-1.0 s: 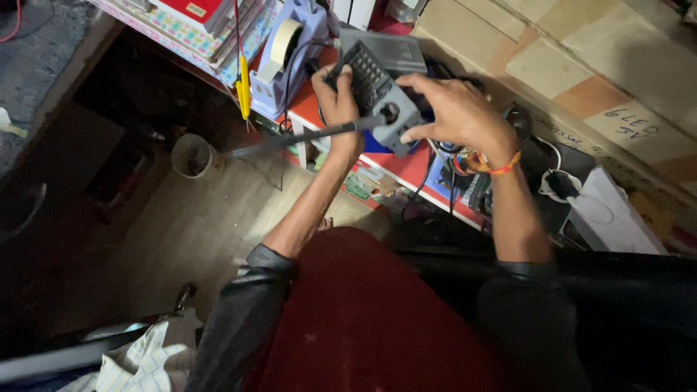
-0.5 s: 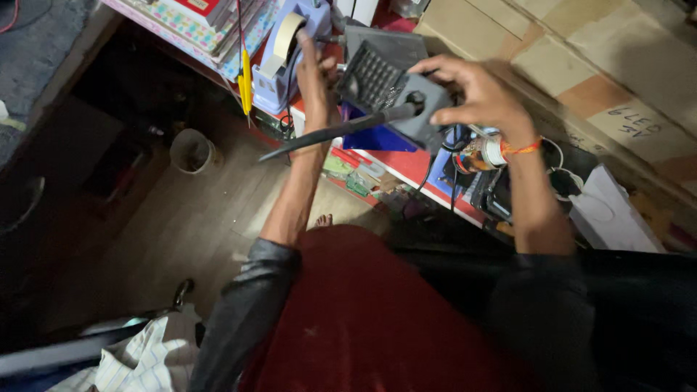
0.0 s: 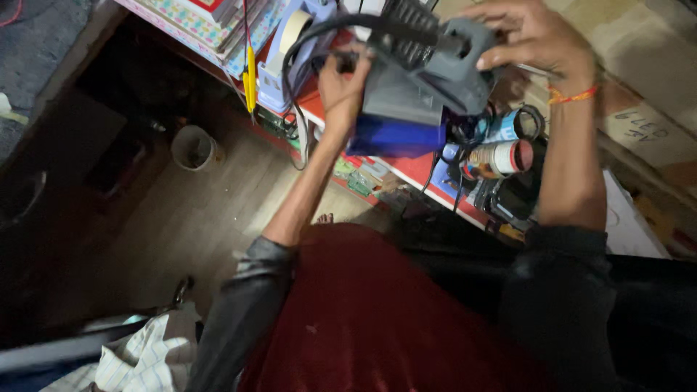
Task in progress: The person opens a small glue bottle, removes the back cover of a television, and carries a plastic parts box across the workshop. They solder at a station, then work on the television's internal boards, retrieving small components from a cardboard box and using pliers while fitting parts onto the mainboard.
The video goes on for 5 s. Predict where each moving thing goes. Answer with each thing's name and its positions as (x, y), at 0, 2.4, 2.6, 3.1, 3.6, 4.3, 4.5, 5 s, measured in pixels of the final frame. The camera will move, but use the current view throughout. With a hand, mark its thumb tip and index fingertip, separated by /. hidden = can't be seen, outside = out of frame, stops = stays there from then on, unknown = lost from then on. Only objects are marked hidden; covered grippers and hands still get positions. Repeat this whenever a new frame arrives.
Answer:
left hand: (365, 56)/(359, 53) (409, 259)/(399, 244) (379, 329)/(372, 315) outside outside outside outside outside

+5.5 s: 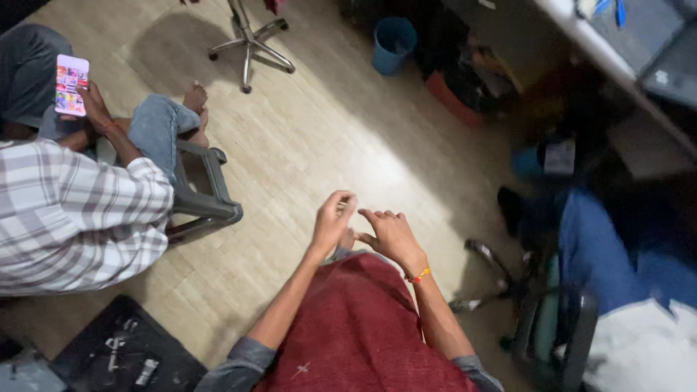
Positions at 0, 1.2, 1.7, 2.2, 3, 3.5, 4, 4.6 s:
left hand: (354, 203)/(353, 201) outside outside outside outside outside outside outside
right hand: (358, 235)/(362, 216) outside outside outside outside outside stops

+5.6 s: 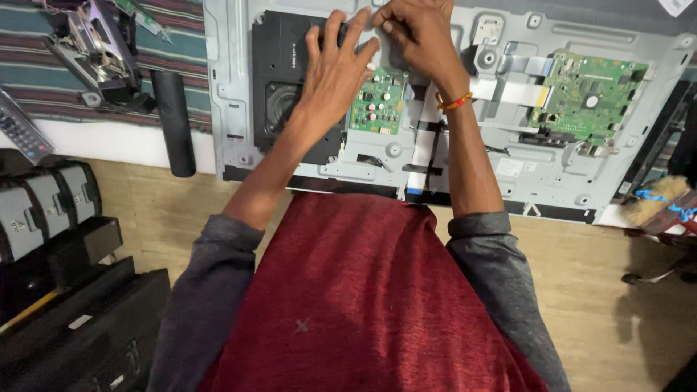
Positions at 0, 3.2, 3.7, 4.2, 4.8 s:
right hand: (384, 29)/(383, 22) (404, 59)/(395, 48) (398, 50)/(397, 31) (388, 44)/(393, 36) (432, 101)/(429, 93)

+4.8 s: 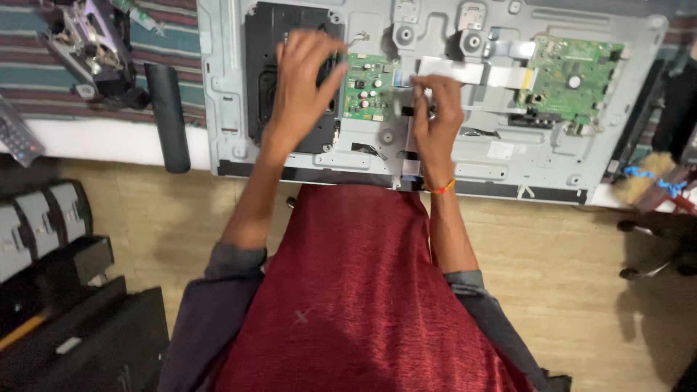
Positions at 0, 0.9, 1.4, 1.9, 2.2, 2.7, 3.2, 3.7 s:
left hand: (347, 71)/(342, 53) (474, 210)/(478, 205) (537, 283)/(535, 273) (578, 252)/(567, 243) (647, 311)/(640, 299) (681, 388)/(671, 376) outside outside
right hand: (419, 89)/(416, 80) (480, 229)/(489, 224) (598, 326)/(603, 322) (676, 357)/(678, 353) outside outside outside outside

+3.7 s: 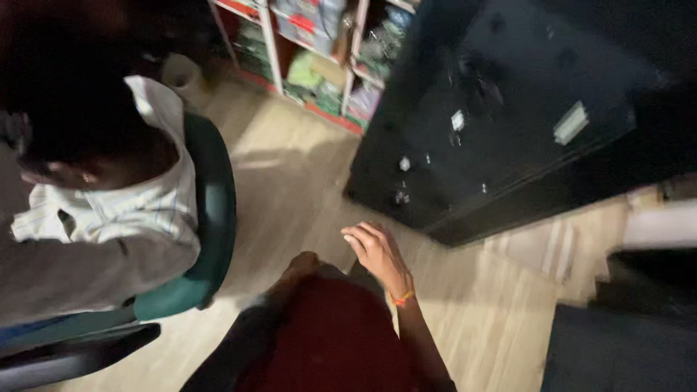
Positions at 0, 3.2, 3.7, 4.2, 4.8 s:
left hand: (326, 249)/(321, 249) outside outside outside outside

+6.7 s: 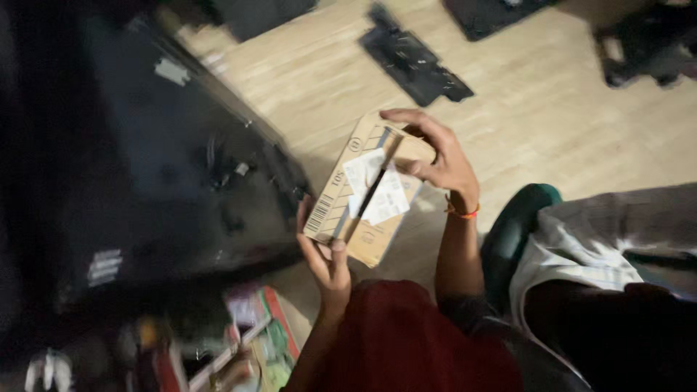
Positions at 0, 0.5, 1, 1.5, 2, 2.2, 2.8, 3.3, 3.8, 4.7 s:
small cardboard box with white label: (366, 188) (479, 67) (643, 82) outside outside outside outside outside outside outside
left hand: (336, 240)/(302, 208) (432, 87)/(422, 62) (600, 70)/(602, 63) outside outside outside outside outside outside outside
right hand: (411, 168)/(393, 120) (517, 61)/(533, 33) (680, 91)/outside outside outside outside outside outside outside outside

